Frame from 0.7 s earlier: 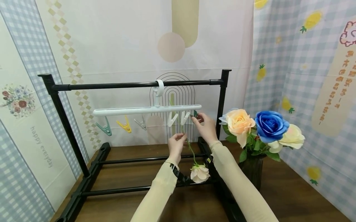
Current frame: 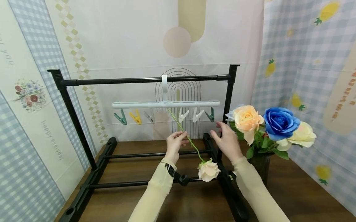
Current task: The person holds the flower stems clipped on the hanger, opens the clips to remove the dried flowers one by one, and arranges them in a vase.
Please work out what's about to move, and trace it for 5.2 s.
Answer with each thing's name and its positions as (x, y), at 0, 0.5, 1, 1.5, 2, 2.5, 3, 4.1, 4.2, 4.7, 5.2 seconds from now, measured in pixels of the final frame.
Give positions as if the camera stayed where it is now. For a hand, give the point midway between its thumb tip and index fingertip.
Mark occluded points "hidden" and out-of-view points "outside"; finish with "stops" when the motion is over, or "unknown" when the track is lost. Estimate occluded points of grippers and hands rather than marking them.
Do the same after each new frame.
peach rose with green stem: (207, 170) (210, 183) (207, 197) (218, 170) (249, 134) (306, 107) (330, 100) (313, 113) (313, 116) (311, 125) (314, 129)
left hand: (188, 132) (190, 140) (195, 147) (198, 152) (200, 154) (224, 160) (241, 161) (254, 163) stops
right hand: (215, 127) (202, 149) (195, 157) (205, 156) (223, 138) (263, 137) (298, 124) (285, 133) (285, 136) (284, 141) (284, 142)

